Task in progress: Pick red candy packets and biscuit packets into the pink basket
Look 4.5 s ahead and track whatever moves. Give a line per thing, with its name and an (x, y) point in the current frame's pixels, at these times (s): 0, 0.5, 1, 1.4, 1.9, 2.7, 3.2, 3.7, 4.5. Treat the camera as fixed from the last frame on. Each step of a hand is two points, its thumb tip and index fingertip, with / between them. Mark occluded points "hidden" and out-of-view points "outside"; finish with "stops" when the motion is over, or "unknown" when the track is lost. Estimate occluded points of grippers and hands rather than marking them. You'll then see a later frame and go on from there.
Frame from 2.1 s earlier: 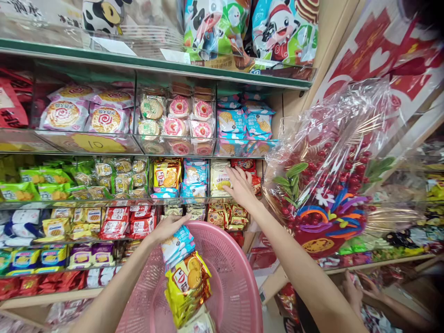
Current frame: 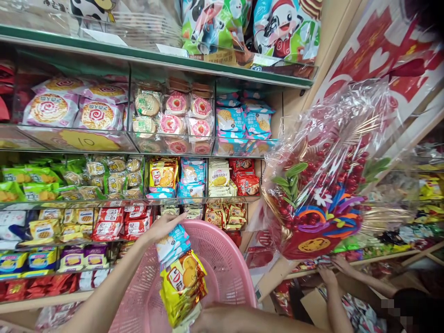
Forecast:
pink plastic basket: (191, 282) (190, 285) (190, 284) (191, 284) (190, 285) (188, 287) (185, 292) stops
cream biscuit packet: (187, 321) (193, 331) (195, 326) (191, 325) (192, 329) (192, 329) (192, 329) hidden hidden
cream biscuit packet: (219, 175) (219, 175) (219, 175) (219, 175) (219, 175) (219, 173) (223, 205) outside (192, 332)
right hand: outside outside outside/(199, 315) outside/(201, 307) (224, 188)/(221, 173) (230, 187)/(222, 175) (227, 208)/(223, 203) outside outside/(196, 313)

